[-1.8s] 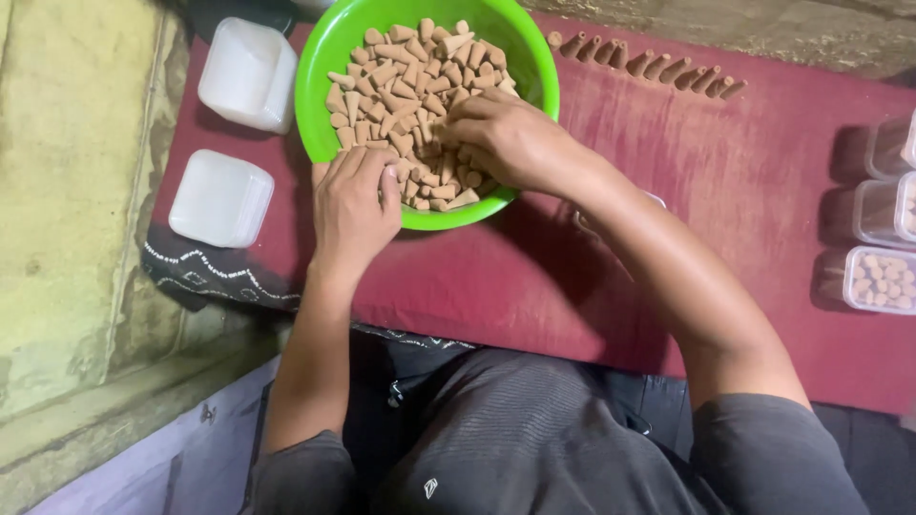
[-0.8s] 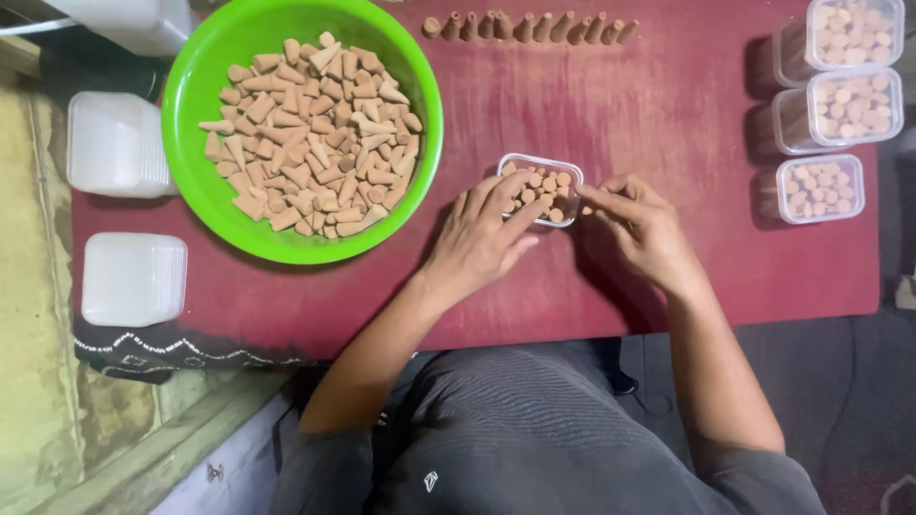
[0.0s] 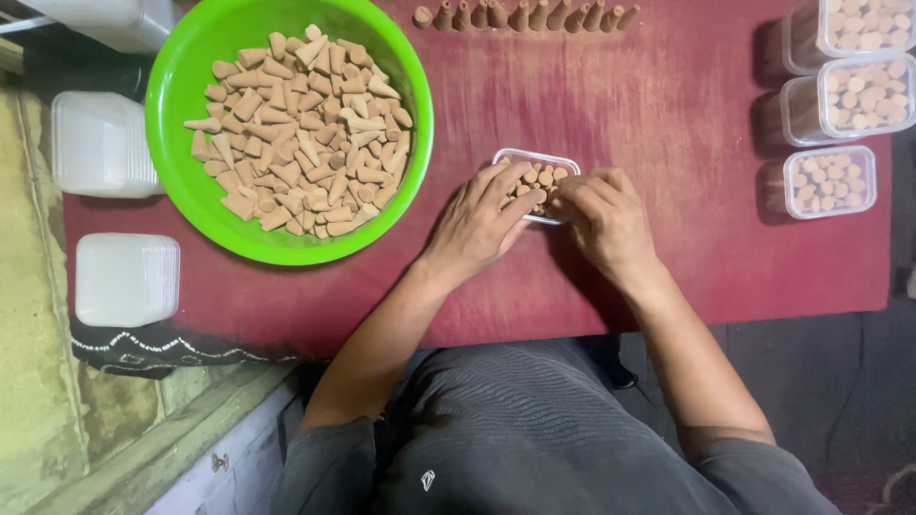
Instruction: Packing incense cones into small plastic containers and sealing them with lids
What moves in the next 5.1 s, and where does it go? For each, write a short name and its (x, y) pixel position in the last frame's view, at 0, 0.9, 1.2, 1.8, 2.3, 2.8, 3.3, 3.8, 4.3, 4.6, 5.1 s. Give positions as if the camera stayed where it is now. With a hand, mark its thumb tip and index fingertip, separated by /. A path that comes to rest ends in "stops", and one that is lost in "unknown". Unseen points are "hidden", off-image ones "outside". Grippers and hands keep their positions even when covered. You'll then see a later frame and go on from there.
clear plastic container of incense cones: (535, 186) (532, 187) (532, 187) (532, 187) (532, 187) (536, 187) (536, 187) (536, 185) (530, 186) (526, 188) (507, 210)
tan incense cone: hidden hidden hidden hidden (414, 159) (563, 208) (549, 209) (539, 203) hidden hidden hidden
left hand: (530, 213)/(540, 194) (465, 231)/(447, 239) (339, 216)/(314, 175) (320, 223)/(284, 221) (369, 223)/(368, 218) (508, 226)/(513, 206) (515, 220)/(530, 210) (518, 214)/(527, 206) (502, 225)/(510, 194) (508, 219)/(517, 190) (348, 220)/(347, 222)
right hand: (553, 199)/(558, 196) (588, 172)/(586, 175) (494, 156)/(494, 160) (330, 196)/(338, 196) (423, 167)/(400, 149) (572, 209)/(566, 185) (547, 221)/(551, 216) (542, 220)/(539, 217) (554, 207)/(546, 186) (552, 197)/(550, 182) (403, 153)/(398, 153)

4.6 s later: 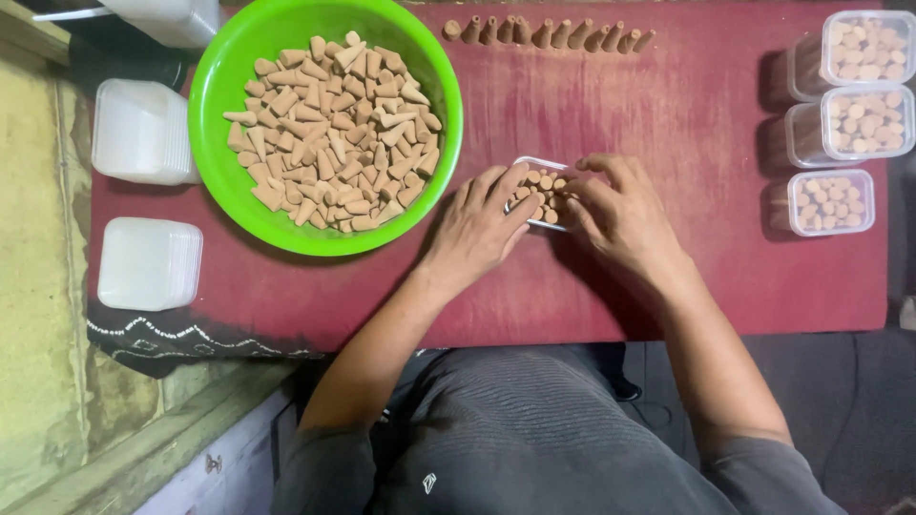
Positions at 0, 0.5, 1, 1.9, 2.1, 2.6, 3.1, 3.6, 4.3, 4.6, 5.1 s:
clear plastic container of incense cones: (545, 193) (531, 210) (531, 210) (541, 193) (543, 194) (541, 192) (542, 192) (540, 189) (543, 193) (538, 201) (538, 201)
left hand: (526, 223)/(537, 195) (377, 212)/(376, 214) (354, 205)/(348, 205) (522, 217)/(535, 194) (525, 217)/(532, 198) (524, 216)/(536, 194) (524, 216)/(538, 198) (520, 214)/(539, 199) (526, 225)/(522, 175) (449, 221)/(456, 223) (355, 200)/(350, 193)
right hand: (569, 203)/(568, 189) (436, 150)/(432, 150) (373, 146)/(352, 131) (548, 194)/(553, 181) (549, 193)/(557, 183) (556, 189)/(550, 197) (550, 182)/(554, 175) (533, 191)/(534, 192) (541, 179)/(550, 138) (532, 132)/(526, 123) (396, 107)/(385, 101)

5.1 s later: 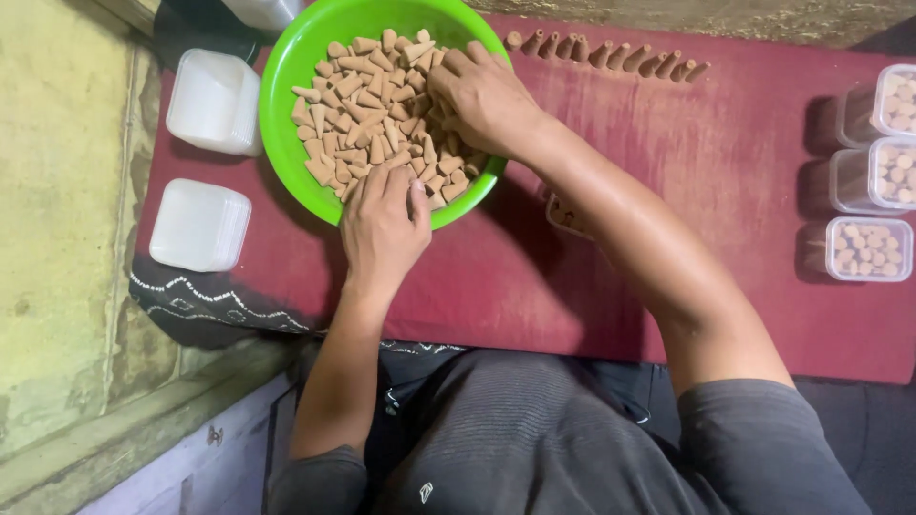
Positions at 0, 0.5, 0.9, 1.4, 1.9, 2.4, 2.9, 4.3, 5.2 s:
clear plastic container of incense cones: (578, 210) (578, 210) (578, 210) (587, 205) (585, 205) (589, 204) (590, 209) (602, 203) (602, 203)
tan incense cone: hidden (460, 108) (492, 120) hidden hidden hidden hidden hidden hidden
left hand: (415, 185)/(410, 177) (422, 184)/(417, 174) (433, 191)/(436, 184) (569, 235)/(571, 164) (569, 237)/(574, 163) (570, 190)/(571, 161) (563, 201)/(571, 180) (435, 265)/(422, 295) (221, 250)/(98, 239)
right hand: (457, 104)/(449, 97) (459, 102)/(458, 94) (507, 123)/(506, 119) (589, 191)/(587, 178) (582, 191)/(581, 194) (584, 179)/(585, 168) (596, 190)/(599, 150) (579, 170)/(576, 165) (209, 228)/(131, 231)

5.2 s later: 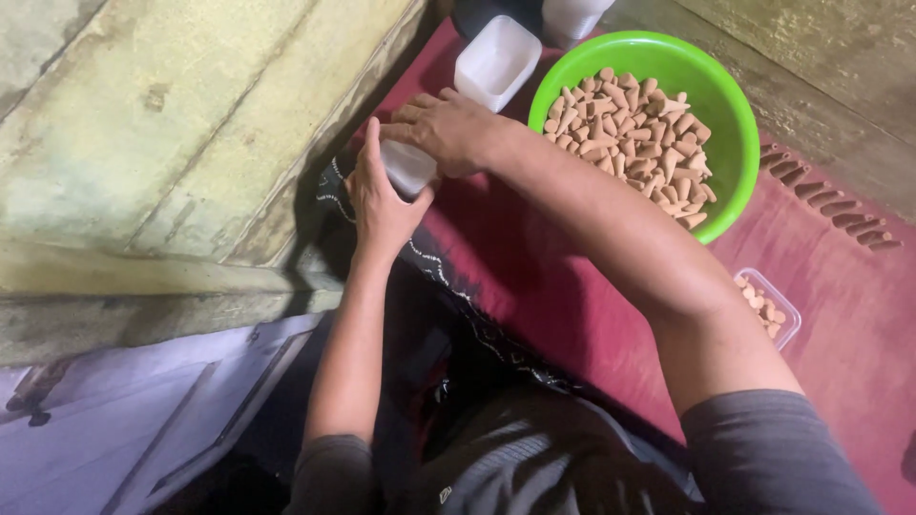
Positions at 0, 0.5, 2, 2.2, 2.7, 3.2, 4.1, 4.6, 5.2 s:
clear plastic container of incense cones: (760, 309) (760, 309) (760, 309) (760, 309) (760, 309) (757, 310) (746, 305) (753, 308) outside
clear plastic lid: (406, 162) (416, 148) (884, 279) (829, 256) (821, 335) (779, 312) (759, 307) (764, 309) outside
left hand: (436, 182)/(372, 121) (434, 189)/(363, 126) (880, 247)/(895, 210) (859, 229)/(870, 196) (871, 313)/(906, 287) (763, 281)/(803, 275) (761, 294)/(806, 277) (734, 343)/(807, 289) (912, 475)/outside
right hand: (435, 159)/(377, 128) (423, 137)/(403, 124) (864, 345)/(903, 261) (805, 354)/(821, 324) (848, 344)/(866, 324) (788, 341)/(839, 321) (764, 333)/(815, 303) (755, 346)/(803, 309) outside

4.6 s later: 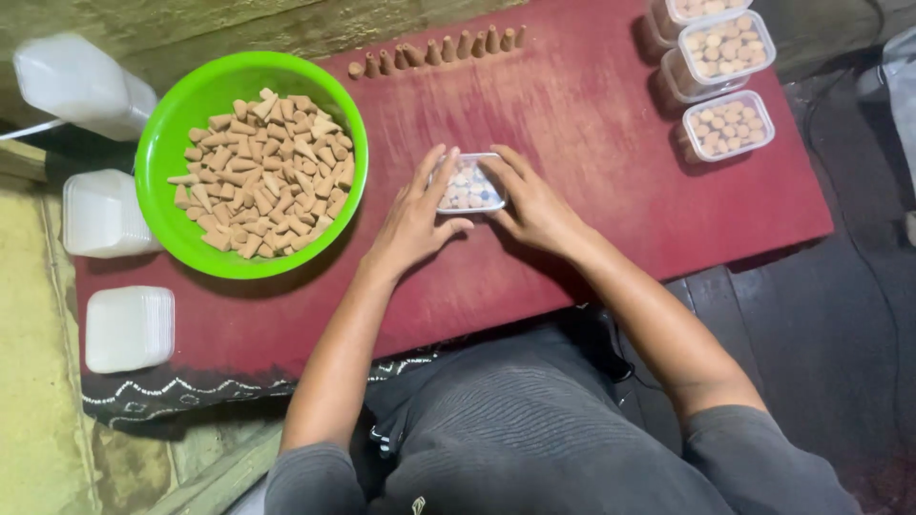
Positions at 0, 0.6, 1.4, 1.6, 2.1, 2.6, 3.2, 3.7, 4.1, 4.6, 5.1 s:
clear plastic container of incense cones: (469, 185) (728, 141) (749, 112) stops
clear plastic lid: (469, 182) (724, 138) (752, 110) stops
empty clear plastic container: (103, 213) (103, 213) (103, 213) (103, 213) (103, 213) (73, 220) (79, 219) (81, 196) (296, 154) (383, 110) (422, 134)
left hand: (472, 228)/(456, 151) (684, 185)/(701, 122) (618, 174)/(611, 178) (457, 220)/(460, 225) (129, 320)/(120, 313) (118, 246)/(0, 222) (125, 243)/outside outside/(15, 192) (222, 144)/(243, 82) (336, 114)/(352, 48) (372, 92)/(404, 64)
right hand: (490, 214)/(480, 160) (758, 174)/(778, 136) (756, 179)/(755, 164) (602, 214)/(597, 223) (238, 262)/(243, 253) (111, 231)/(122, 226) (111, 233)/(117, 229) (178, 227)/(143, 222) (357, 159)/(309, 126) (410, 197)/(386, 81) (455, 151)/(449, 146)

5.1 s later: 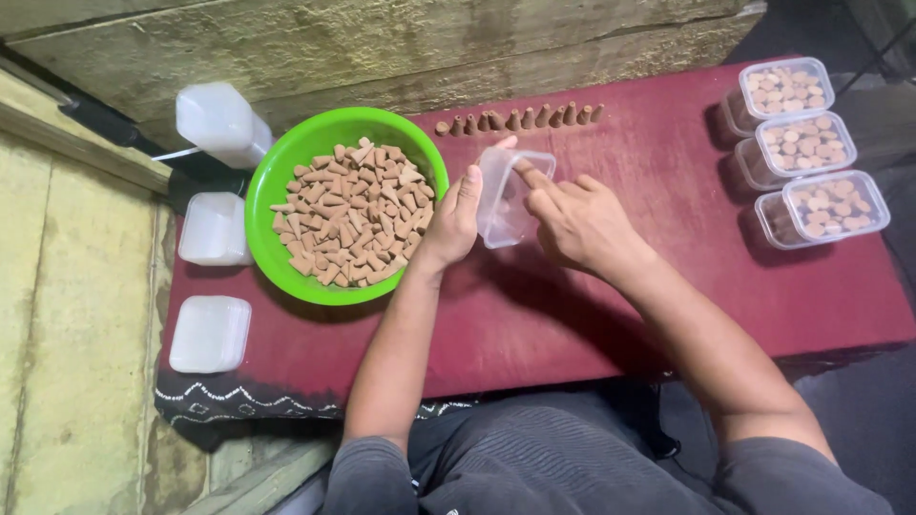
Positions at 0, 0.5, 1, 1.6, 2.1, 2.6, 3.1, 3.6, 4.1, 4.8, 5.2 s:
empty clear plastic container: (514, 196) (522, 198) (537, 194) (527, 185) (529, 184) (527, 178) (531, 179) (531, 193) (544, 213) (542, 228) (542, 228)
green plastic bowl of incense cones: (348, 206) (348, 206) (348, 206) (348, 206) (348, 206) (348, 206) (348, 206) (348, 206) (348, 206) (343, 201) (323, 200)
left hand: (484, 159)/(510, 136) (498, 167)/(528, 146) (503, 170)/(537, 135) (486, 153)/(531, 134) (496, 171)/(523, 119) (495, 172)/(534, 121) (491, 156)/(515, 128) (507, 173)/(531, 162) (527, 221)/(517, 176) (374, 284)/(407, 282) (315, 293)/(346, 297)
right hand: (542, 215)/(538, 210) (521, 268)/(529, 264) (513, 283)/(517, 266) (545, 229)/(549, 228) (505, 288)/(513, 281) (530, 290)/(525, 277) (519, 235)/(525, 178) (512, 272)/(515, 214) (560, 249)/(555, 244) (482, 199)/(469, 175) (414, 211)/(414, 175)

